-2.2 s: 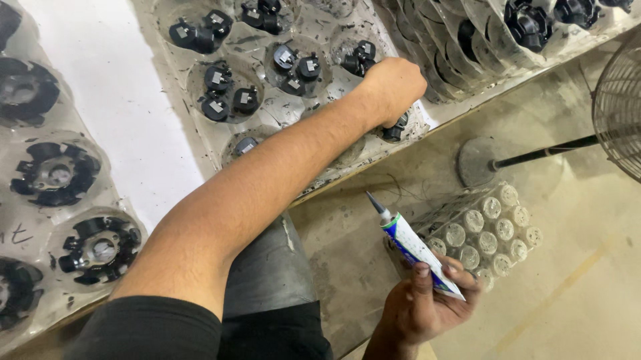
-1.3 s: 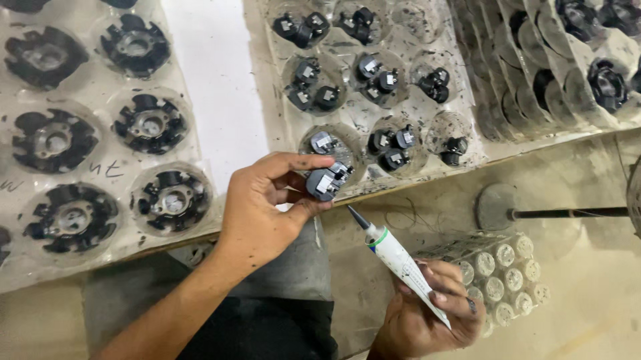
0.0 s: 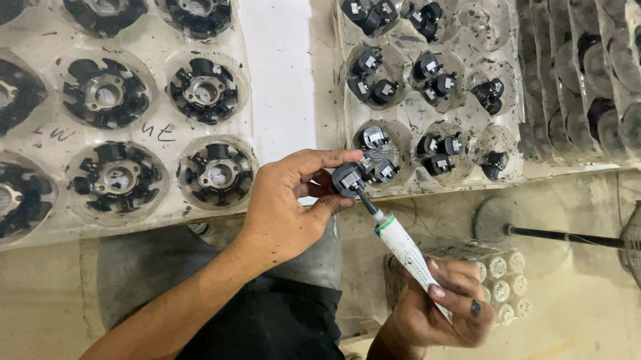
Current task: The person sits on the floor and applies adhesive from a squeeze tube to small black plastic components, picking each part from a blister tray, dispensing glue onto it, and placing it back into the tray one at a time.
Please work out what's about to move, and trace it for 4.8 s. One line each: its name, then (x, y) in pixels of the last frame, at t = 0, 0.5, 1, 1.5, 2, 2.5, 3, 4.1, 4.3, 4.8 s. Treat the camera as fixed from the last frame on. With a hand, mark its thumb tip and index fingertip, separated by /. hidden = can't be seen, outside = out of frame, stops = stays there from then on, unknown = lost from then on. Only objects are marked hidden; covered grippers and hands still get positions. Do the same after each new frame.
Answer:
white and blue adhesive tube: (409, 256) (410, 250) (413, 255) (409, 256) (476, 277) (501, 300) (488, 298) (489, 302) (505, 314) (490, 288)
small black plastic component: (349, 179) (344, 180) (353, 201) (350, 201) (370, 173) (484, 141) hidden hidden hidden (486, 137)
small black plastic component: (491, 171) (491, 171) (491, 171) (491, 171) (491, 171) (491, 171) (491, 171) hidden hidden (464, 186)
left hand: (344, 202)/(359, 156) (349, 204)/(356, 162) (349, 216)/(359, 188) (342, 208)/(358, 190) (373, 196)/(378, 157) (471, 149)/(486, 130) (487, 125)/(487, 126) (482, 170)/(489, 153) (486, 176)/(490, 145) (463, 205)/(471, 173)
right hand: (422, 256)/(446, 286) (419, 254)/(455, 284) (424, 264)/(457, 291) (416, 259)/(449, 289) (483, 295)/(512, 317) (506, 320)/(529, 343) (489, 312)/(511, 332) (492, 317)/(511, 337) (509, 333)/(526, 352) (497, 314)/(511, 313)

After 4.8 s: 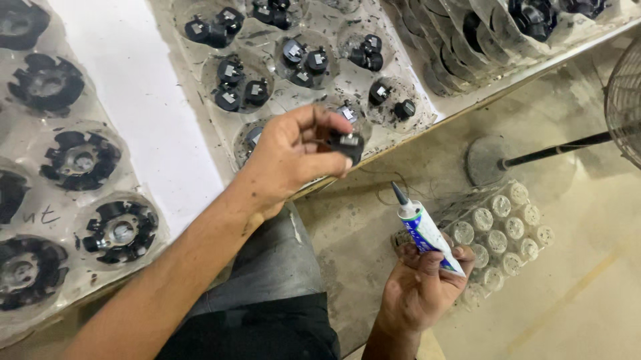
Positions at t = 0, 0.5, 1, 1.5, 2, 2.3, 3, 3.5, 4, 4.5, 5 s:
white and blue adhesive tube: (428, 234) (355, 231) (310, 237) (292, 237) (277, 237) (281, 237) (279, 236) (283, 230) (277, 230) (293, 235) (427, 244)
small black plastic component: (347, 146) (255, 193) (197, 196) (191, 190) (195, 191) (195, 190) (193, 187) (210, 198) (201, 203) (207, 207) (320, 128)
left hand: (348, 165)/(346, 131) (271, 211)/(248, 181) (214, 215)/(197, 169) (199, 214)/(185, 169) (206, 213)/(194, 171) (205, 213)/(195, 170) (208, 209)/(195, 166) (215, 212)/(218, 183) (202, 214)/(217, 188) (204, 216)/(226, 192) (324, 148)/(320, 116)
right hand: (439, 258)/(457, 251) (361, 248)/(389, 252) (313, 248)/(347, 259) (293, 245)/(334, 255) (283, 238)/(312, 258) (297, 233)/(314, 255) (289, 232)/(312, 254) (287, 231)/(322, 248) (283, 230)/(314, 251) (302, 234)/(329, 254) (433, 262)/(466, 277)

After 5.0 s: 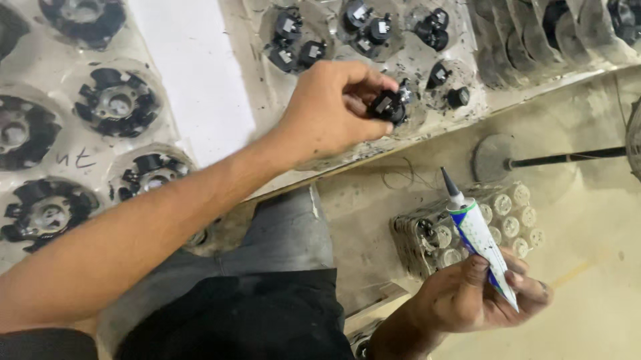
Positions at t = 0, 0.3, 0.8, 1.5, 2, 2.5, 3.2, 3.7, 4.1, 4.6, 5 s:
white and blue adhesive tube: (479, 240) (485, 253) (480, 249) (483, 249) (482, 249) (474, 235) (372, 240) (346, 240) (344, 236) (341, 233) (359, 226)
small black plastic component: (388, 107) (447, 95) hidden hidden (436, 95) stops
small black plastic component: (458, 97) (458, 97) (458, 97) hidden hidden (513, 71) (275, 179) (258, 185) (256, 180) (253, 175) (267, 184)
left hand: (386, 128)/(387, 93) (440, 109)/(439, 80) (439, 116)/(422, 83) (468, 94)/(475, 70) (462, 94)/(473, 87) (498, 98)/(512, 47) (281, 201)/(274, 159) (258, 209)/(258, 161) (262, 207)/(255, 155) (262, 203)/(254, 152) (262, 202)/(268, 164)
right hand: (485, 258)/(515, 277) (488, 267)/(516, 288) (485, 263)/(511, 282) (485, 262)/(511, 279) (485, 264)/(509, 280) (479, 253)/(502, 259) (378, 250)/(415, 271) (355, 238)/(390, 267) (357, 231)/(388, 262) (352, 229)/(386, 258) (362, 232)/(406, 253)

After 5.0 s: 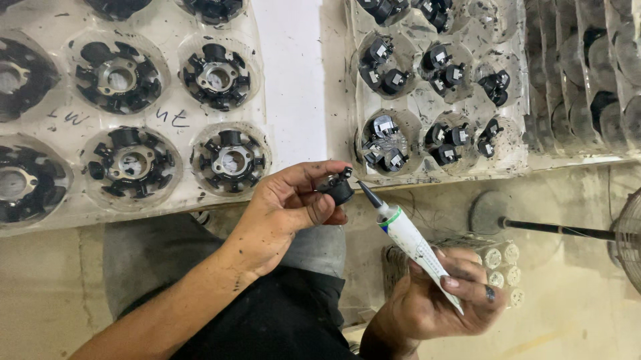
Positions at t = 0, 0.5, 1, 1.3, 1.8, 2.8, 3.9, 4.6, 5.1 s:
white and blue adhesive tube: (415, 247) (398, 246) (412, 249) (508, 293) (515, 322) (487, 286) (397, 248) (353, 233) (352, 231)
small black plastic component: (337, 189) (335, 194) (341, 195) (414, 155) (447, 154) (498, 152) stops
small black plastic component: (488, 84) (488, 84) (488, 84) (488, 84) (488, 84) hidden (326, 175) (276, 169) (269, 164)
left hand: (334, 205)/(344, 171) (330, 206)/(343, 180) (342, 206)/(354, 178) (416, 178)/(421, 144) (506, 141)/(514, 137) (466, 87)/(476, 74) (326, 195)/(336, 149) (278, 195)/(283, 146) (276, 192)/(279, 140)
right hand: (419, 253)/(455, 281) (406, 246)/(436, 279) (430, 256)/(453, 287) (510, 306)/(535, 338) (518, 333)/outside (487, 295)/(506, 321) (398, 250)/(434, 281) (369, 231)/(403, 260) (373, 233)/(391, 261)

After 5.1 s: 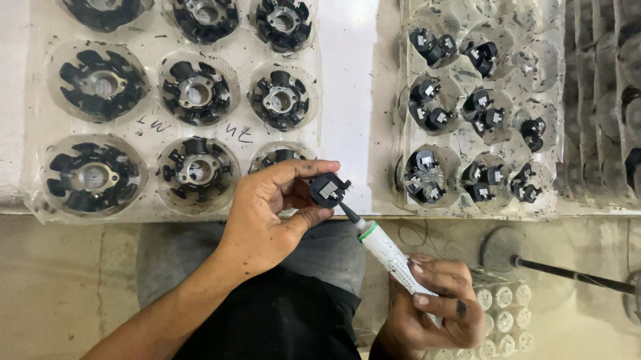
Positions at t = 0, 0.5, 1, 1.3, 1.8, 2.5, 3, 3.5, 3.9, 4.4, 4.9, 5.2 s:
white and blue adhesive tube: (392, 260) (411, 257) (400, 261) (398, 261) (473, 278) (496, 296) (491, 291) (490, 293) (493, 288) (450, 269) (413, 264) (407, 264)
small black plastic component: (327, 190) (334, 198) (335, 209) (334, 210) (375, 192) (541, 120) (535, 120) (529, 119) stops
small black plastic component: (534, 143) (534, 143) (534, 143) (534, 143) (534, 143) (534, 143) (534, 143) (526, 146) (518, 149) (357, 187) (347, 197) (339, 198)
left hand: (328, 215)/(338, 169) (335, 217)/(339, 179) (330, 222)/(339, 194) (328, 220)/(340, 194) (373, 212)/(380, 174) (517, 117)/(535, 105) (505, 112)/(520, 108) (522, 151)/(540, 158) (536, 142)/(534, 140) (373, 209)/(375, 165) (352, 220)/(354, 175) (345, 222)/(348, 173)
right hand: (412, 264)/(429, 294) (421, 256)/(464, 290) (423, 261)/(444, 294) (412, 260)/(437, 295) (481, 292)/(513, 319) (502, 314)/(514, 328) (497, 311)/(510, 324) (497, 312)/(509, 324) (500, 305)/(506, 315) (451, 277)/(481, 305) (422, 262)/(447, 305) (412, 262)/(439, 307)

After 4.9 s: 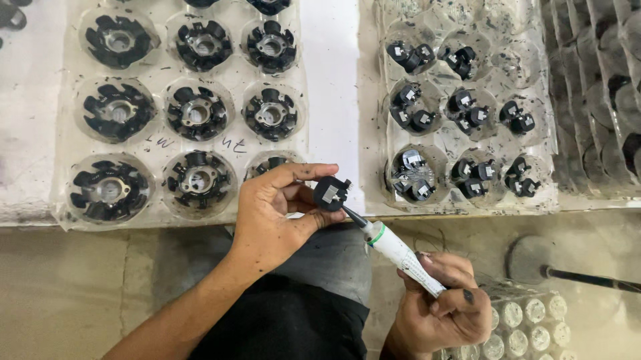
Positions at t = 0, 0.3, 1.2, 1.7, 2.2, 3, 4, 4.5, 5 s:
white and blue adhesive tube: (403, 257) (395, 256) (387, 262) (390, 255) (403, 254) (393, 257) (495, 303) (479, 292) (473, 288)
small black plastic component: (330, 193) (321, 193) (318, 198) (321, 199) (333, 207) (330, 211) hidden hidden hidden
left hand: (337, 215)/(335, 172) (329, 216)/(326, 169) (325, 221)/(327, 173) (328, 218)/(328, 179) (331, 225)/(339, 194) (322, 219)/(339, 203) (504, 127)/(531, 122) (484, 130)/(510, 140) (514, 138)/(519, 109)
right hand: (411, 254)/(439, 295) (400, 254)/(429, 297) (405, 263)/(421, 306) (403, 254)/(421, 299) (412, 249)/(439, 293) (404, 256)/(426, 307) (495, 311)/(509, 354) (477, 299)/(491, 334) (473, 297)/(486, 329)

